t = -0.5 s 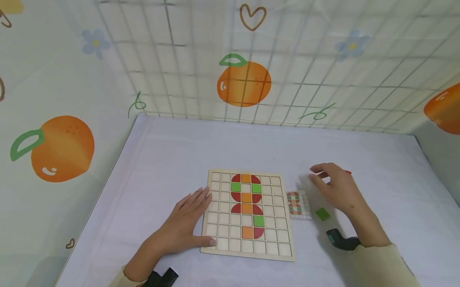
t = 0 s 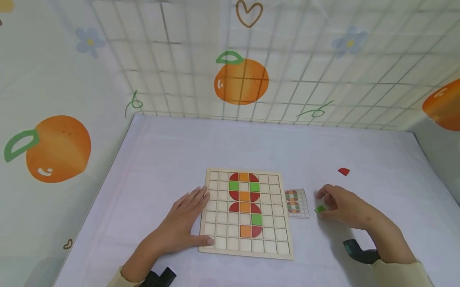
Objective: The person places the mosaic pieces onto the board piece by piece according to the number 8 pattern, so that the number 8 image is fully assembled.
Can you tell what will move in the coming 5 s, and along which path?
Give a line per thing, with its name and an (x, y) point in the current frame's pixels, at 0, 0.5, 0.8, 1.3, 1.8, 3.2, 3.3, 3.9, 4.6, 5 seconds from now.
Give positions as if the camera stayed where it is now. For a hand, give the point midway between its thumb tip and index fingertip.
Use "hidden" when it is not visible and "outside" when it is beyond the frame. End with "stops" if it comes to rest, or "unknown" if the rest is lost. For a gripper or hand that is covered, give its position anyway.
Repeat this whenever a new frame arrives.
green square mosaic piece: (321, 210) (320, 207) (323, 201) (288, 200) (231, 215) stops
red quarter-circle mosaic piece: (344, 171) (344, 171) (344, 171) (344, 171) (344, 171) (342, 172) (341, 174) (303, 191) (239, 218) (236, 221)
small pattern reference card: (297, 203) (297, 203) (297, 203) (285, 202) (295, 204) stops
right hand: (328, 205) (332, 204) (334, 200) (305, 197) (249, 211) (352, 172) (349, 174) (345, 183) (255, 217) (248, 222)

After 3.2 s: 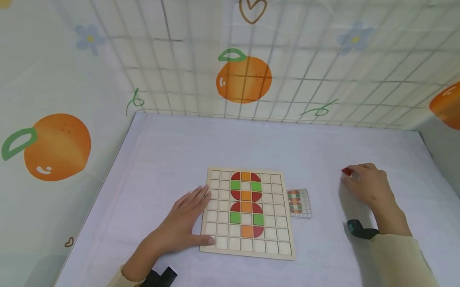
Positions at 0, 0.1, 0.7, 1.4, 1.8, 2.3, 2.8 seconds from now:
red quarter-circle mosaic piece: (346, 171) (345, 173) (306, 190) (242, 218) (239, 221) (235, 225) (231, 228)
right hand: (356, 171) (354, 173) (349, 182) (258, 216) (250, 222) (245, 231) (247, 229)

